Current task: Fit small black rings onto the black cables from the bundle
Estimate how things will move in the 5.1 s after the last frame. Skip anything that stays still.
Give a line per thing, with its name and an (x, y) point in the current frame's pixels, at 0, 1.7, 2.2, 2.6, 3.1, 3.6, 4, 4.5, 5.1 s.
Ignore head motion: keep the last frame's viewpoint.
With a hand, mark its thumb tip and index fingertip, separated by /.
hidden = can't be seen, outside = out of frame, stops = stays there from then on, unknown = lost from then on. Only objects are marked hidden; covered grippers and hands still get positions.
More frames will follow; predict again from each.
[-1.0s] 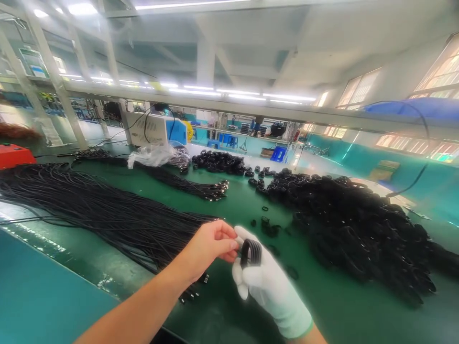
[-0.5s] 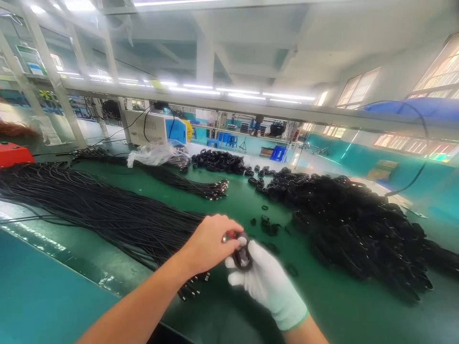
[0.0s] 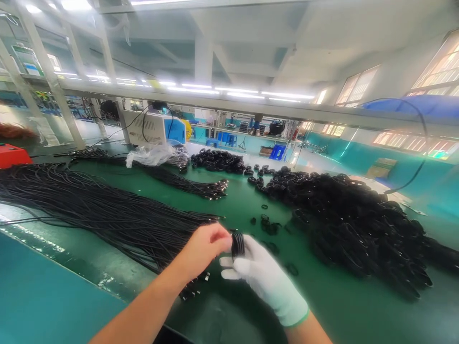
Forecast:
black cable: hidden hidden (130, 233) (128, 222) (194, 189) (228, 242) (218, 245) (233, 260) (238, 269)
left hand: (233, 240)/(234, 242) (165, 263)/(169, 262) (135, 234)/(139, 233) (135, 217)/(139, 218) (193, 192)/(196, 190) (234, 248)/(235, 255) (210, 243)/(210, 251) (229, 251)/(227, 258) (215, 277)/(218, 285)

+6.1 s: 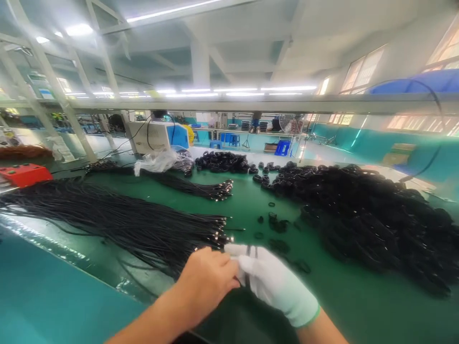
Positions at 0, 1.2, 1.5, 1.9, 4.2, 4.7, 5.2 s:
black cable: (247, 268) (228, 307) (239, 280) (248, 266) (210, 319) outside (221, 326)
left hand: (236, 279)/(230, 281) (222, 286)/(222, 283) (217, 262)/(222, 274) (225, 286)/(228, 300) (209, 322)/(218, 316) (206, 338)/(229, 323) (212, 304)/(235, 302)
right hand: (241, 256)/(230, 248) (225, 308)/(202, 308) (237, 268)/(225, 259) (250, 243)/(240, 236) unknown

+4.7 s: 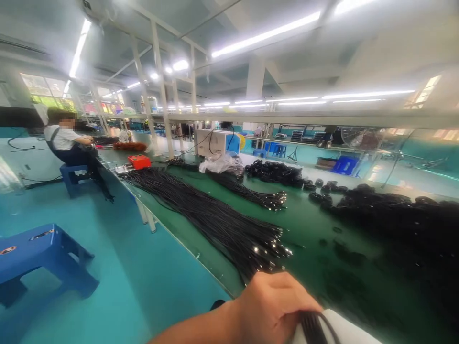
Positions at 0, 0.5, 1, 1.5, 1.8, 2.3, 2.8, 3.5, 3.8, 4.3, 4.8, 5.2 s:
black cable: (314, 327) (317, 311) (313, 288) (318, 280) (316, 278) (312, 277) (310, 276) (319, 278) (379, 266) (347, 267) (348, 269) (340, 266)
small black ring: hidden hidden hidden hidden hidden hidden hidden hidden hidden (320, 262) (298, 242) (314, 266)
left hand: (304, 313)/(327, 311) (303, 290)/(328, 298) (300, 275)/(323, 283) (306, 262)/(309, 263) (302, 259)/(303, 264) (301, 266)/(301, 263) (296, 269)/(301, 262) (298, 256)/(300, 255) (317, 278)/(321, 280) (325, 262)/(318, 268) (301, 244)/(300, 248) (316, 262)/(312, 269)

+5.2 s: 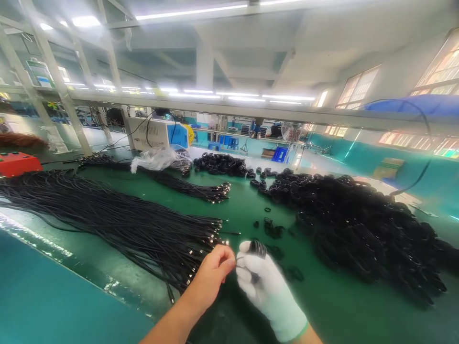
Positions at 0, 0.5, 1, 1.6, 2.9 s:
black cable: (255, 256) (253, 263) (241, 273) (260, 268) (239, 262)
small black ring: (235, 263) (229, 305) (242, 295) hidden hidden
left hand: (237, 258)/(234, 267) (225, 296)/(230, 295) (239, 305)/(241, 270) (240, 259)/(240, 260) (238, 264)/(236, 267)
right hand: (246, 259)/(246, 250) (244, 284)/(239, 263) (230, 280)/(233, 241) (255, 287)/(243, 256) (238, 270)/(230, 256)

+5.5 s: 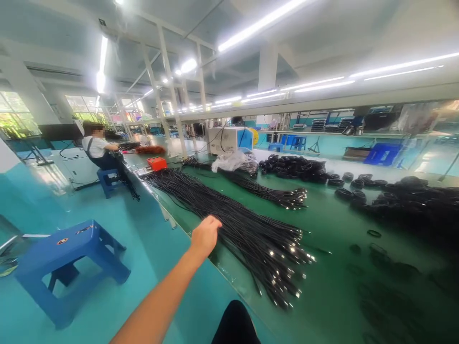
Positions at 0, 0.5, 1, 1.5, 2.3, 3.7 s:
black cable: hidden (221, 214) (223, 163) (264, 197) (338, 268) (371, 287)
left hand: (214, 226)/(221, 224) (226, 212)/(224, 205) (216, 164)/(220, 160) (251, 193)/(255, 194) (346, 273)/(343, 282) unknown

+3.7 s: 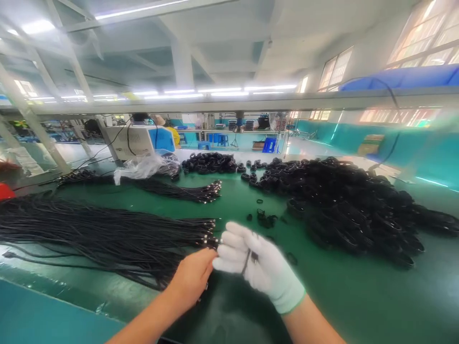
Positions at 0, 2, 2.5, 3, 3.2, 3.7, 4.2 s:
black cable: (228, 264) (223, 278) (211, 308) (229, 278) (232, 272) (216, 292) (220, 304)
right hand: (247, 234)/(240, 241) (233, 245)/(223, 237) (209, 317)/(191, 314) (229, 256)/(215, 245) (233, 247)/(222, 237) (207, 293)/(196, 289) (216, 298)/(200, 308)

